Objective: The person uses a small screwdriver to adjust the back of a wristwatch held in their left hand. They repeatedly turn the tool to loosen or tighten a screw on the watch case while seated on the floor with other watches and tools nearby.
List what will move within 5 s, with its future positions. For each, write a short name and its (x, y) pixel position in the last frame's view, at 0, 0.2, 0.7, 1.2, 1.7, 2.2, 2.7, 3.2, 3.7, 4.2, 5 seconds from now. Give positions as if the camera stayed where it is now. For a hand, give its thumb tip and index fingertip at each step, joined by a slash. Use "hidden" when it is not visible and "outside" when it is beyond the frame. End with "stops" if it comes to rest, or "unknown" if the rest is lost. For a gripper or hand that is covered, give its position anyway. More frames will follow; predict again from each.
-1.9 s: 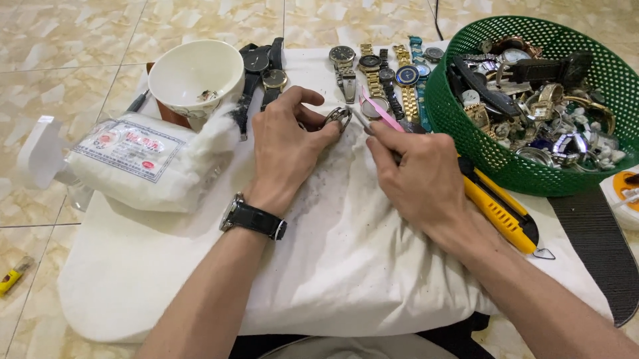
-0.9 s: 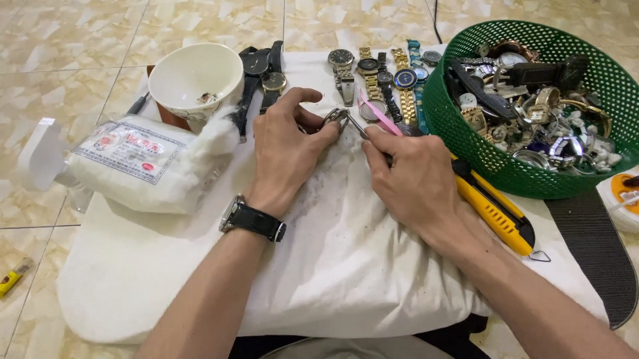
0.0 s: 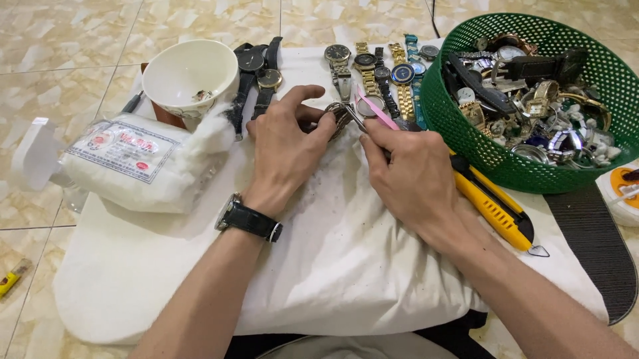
silver metal-band wristwatch: (337, 115) (339, 114) (337, 117) (335, 130) (349, 127) (341, 131) (343, 116) stops
left hand: (328, 120)/(324, 94) (327, 120)/(322, 93) (332, 123)/(324, 88) (339, 114)/(326, 78) (347, 124)/(323, 76) (344, 142)/(344, 87) (340, 128)/(327, 92) (341, 129)/(329, 104) (344, 129)/(332, 116) stops
right hand: (369, 141)/(358, 131) (363, 142)/(353, 139) (364, 141)/(357, 135) (369, 140)/(357, 126) (380, 137)/(370, 117) (381, 141)/(369, 127) (379, 143)/(365, 127) (374, 142)/(360, 131) stops

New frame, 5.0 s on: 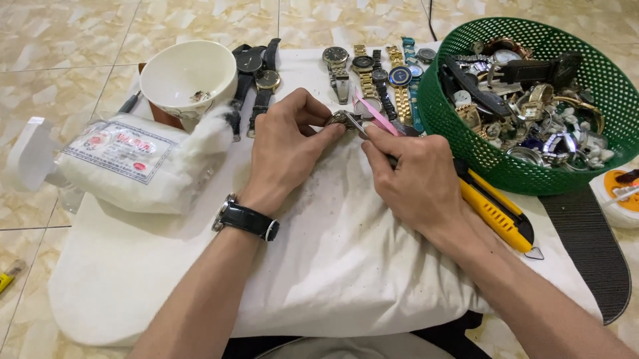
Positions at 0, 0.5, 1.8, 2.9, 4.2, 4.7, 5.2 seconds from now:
silver metal-band wristwatch: (341, 120) (341, 120) (344, 117) (332, 103) (328, 116) (330, 116) (337, 119)
small metal screwdriver: (363, 133) (363, 132) (371, 131) (360, 116) (355, 123) stops
left hand: (339, 130)/(327, 117) (338, 130)/(328, 118) (339, 129)/(329, 119) (317, 107)/(322, 99) (323, 113)/(324, 107) (326, 116)/(323, 109) (327, 120)/(326, 121)
right hand: (370, 144)/(356, 132) (371, 141)/(355, 135) (375, 140)/(366, 135) (368, 125)/(354, 111) (362, 128)/(348, 119) (365, 130)/(352, 120) (359, 127)/(350, 128)

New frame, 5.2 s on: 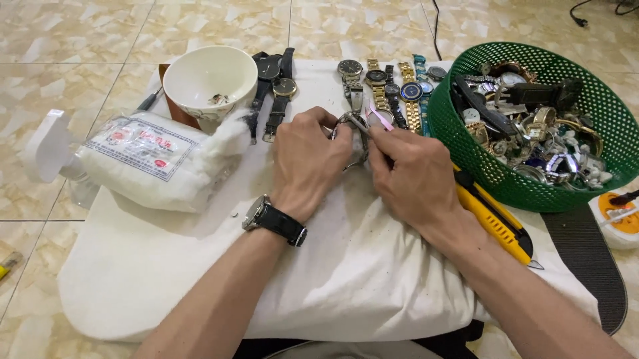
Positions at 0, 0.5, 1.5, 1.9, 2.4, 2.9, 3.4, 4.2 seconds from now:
right hand: (372, 137)/(362, 137) (369, 142)/(363, 151) (372, 136)/(364, 142) (373, 137)/(366, 134) (372, 136)/(363, 137) (371, 139)/(366, 143) stops

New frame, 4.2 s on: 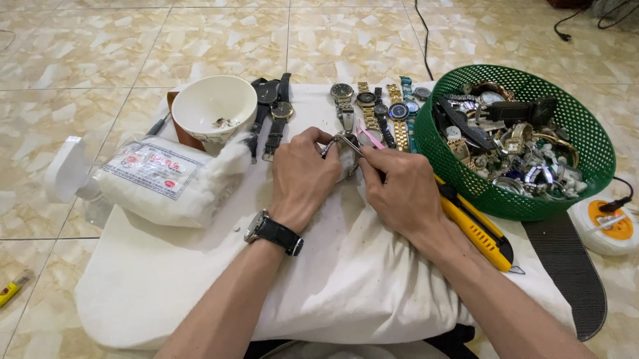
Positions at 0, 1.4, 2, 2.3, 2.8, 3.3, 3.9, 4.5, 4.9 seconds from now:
left hand: (334, 149)/(333, 146) (337, 148)/(335, 145) (337, 147)/(333, 143) (333, 149)/(334, 144) (343, 145)/(335, 127) (343, 154)/(336, 146) (340, 153)/(335, 154) stops
right hand: (364, 154)/(354, 159) (360, 157)/(362, 176) (364, 154)/(359, 161) (359, 158)/(355, 171) (368, 153)/(359, 150) (363, 154)/(355, 149) (365, 158)/(363, 169) (361, 159)/(362, 177) (365, 160)/(369, 177)

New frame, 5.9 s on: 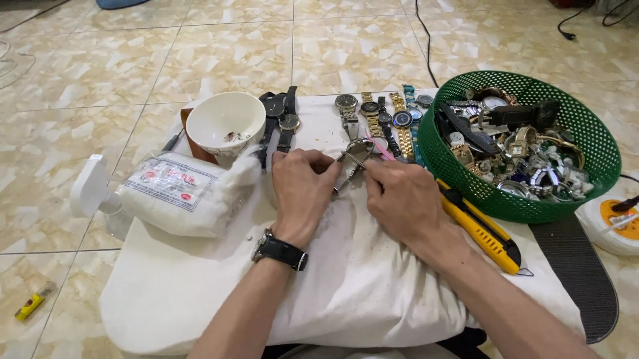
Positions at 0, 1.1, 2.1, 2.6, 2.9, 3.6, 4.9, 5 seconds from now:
left hand: (337, 167)/(334, 168) (337, 169)/(335, 168) (333, 174)/(316, 140) (334, 174)/(319, 147) (337, 174)/(319, 140) (335, 168)/(319, 136) (336, 170)/(326, 140) (336, 171)/(326, 141)

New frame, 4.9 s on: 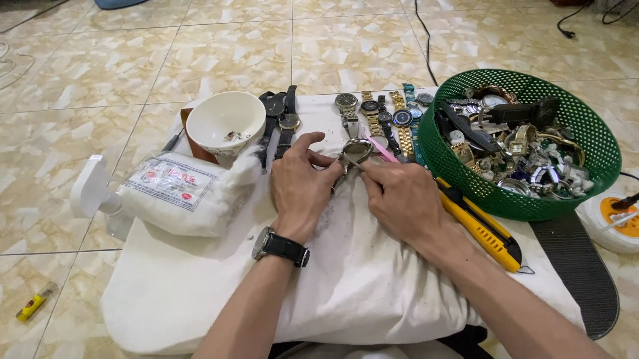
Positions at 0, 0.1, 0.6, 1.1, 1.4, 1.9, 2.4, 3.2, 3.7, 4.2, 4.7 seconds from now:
left hand: (336, 168)/(326, 139) (336, 169)/(326, 140) (337, 168)/(325, 137) (339, 169)/(325, 136) (336, 170)/(324, 138) (334, 170)/(321, 140) (335, 174)/(320, 139) (332, 168)/(315, 132) (333, 170)/(320, 136) stops
right hand: (363, 166)/(375, 194) (363, 168)/(372, 196) (362, 171)/(374, 197) (363, 169)/(371, 193) (360, 170)/(372, 196) (360, 173)/(373, 200) (364, 170)/(371, 195) (362, 170)/(361, 189) (362, 174)/(357, 179) (366, 172)/(359, 169) (364, 173)/(369, 187)

